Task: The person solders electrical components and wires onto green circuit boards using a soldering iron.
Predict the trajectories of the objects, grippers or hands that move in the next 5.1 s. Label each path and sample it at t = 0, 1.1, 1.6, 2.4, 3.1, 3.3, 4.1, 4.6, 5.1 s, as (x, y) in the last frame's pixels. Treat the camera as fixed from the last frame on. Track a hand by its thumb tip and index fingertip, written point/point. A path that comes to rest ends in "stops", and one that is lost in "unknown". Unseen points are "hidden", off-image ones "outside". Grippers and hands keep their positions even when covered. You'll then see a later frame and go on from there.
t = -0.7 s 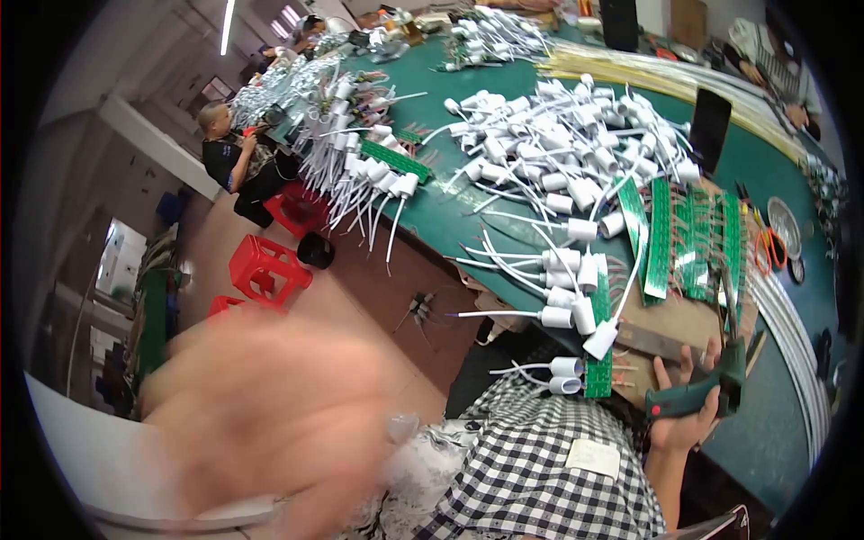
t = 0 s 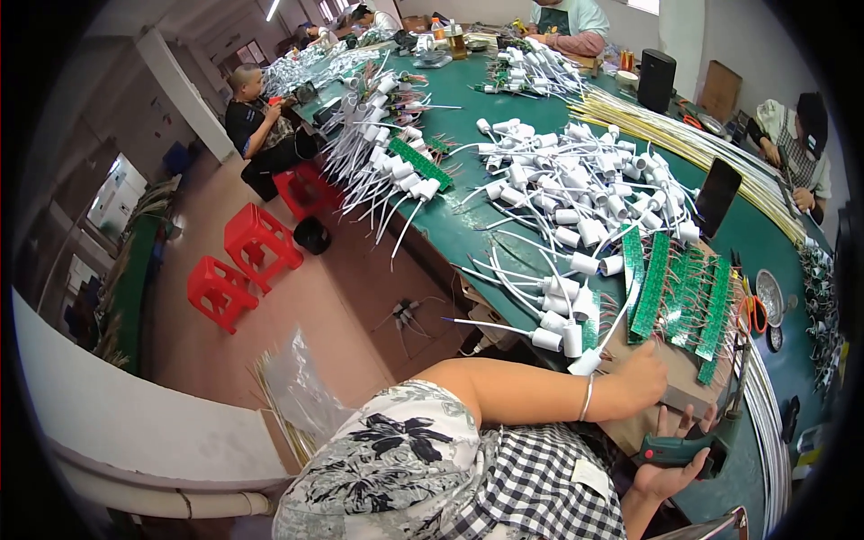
green circuit board strip with white sockets and wires: (587, 324) (585, 345) (576, 358) (493, 293) (410, 161) (416, 162) stops
left hand: (647, 393)/(648, 388) (585, 377)/(568, 358) (580, 366)/(578, 354) (450, 321)/(500, 271) (417, 158)/(413, 162) (415, 171)/(414, 172) (445, 162)/(439, 148) (386, 241)/(388, 239) (416, 296)/(415, 294)
right hand: (708, 449)/(712, 413) (694, 437)/(698, 401) (693, 443)/(699, 407) (691, 441)/(699, 410) (693, 440)/(695, 411) (692, 439)/(696, 408) (702, 448)/(708, 416) (707, 433)/(701, 397) (728, 440)/(713, 412)

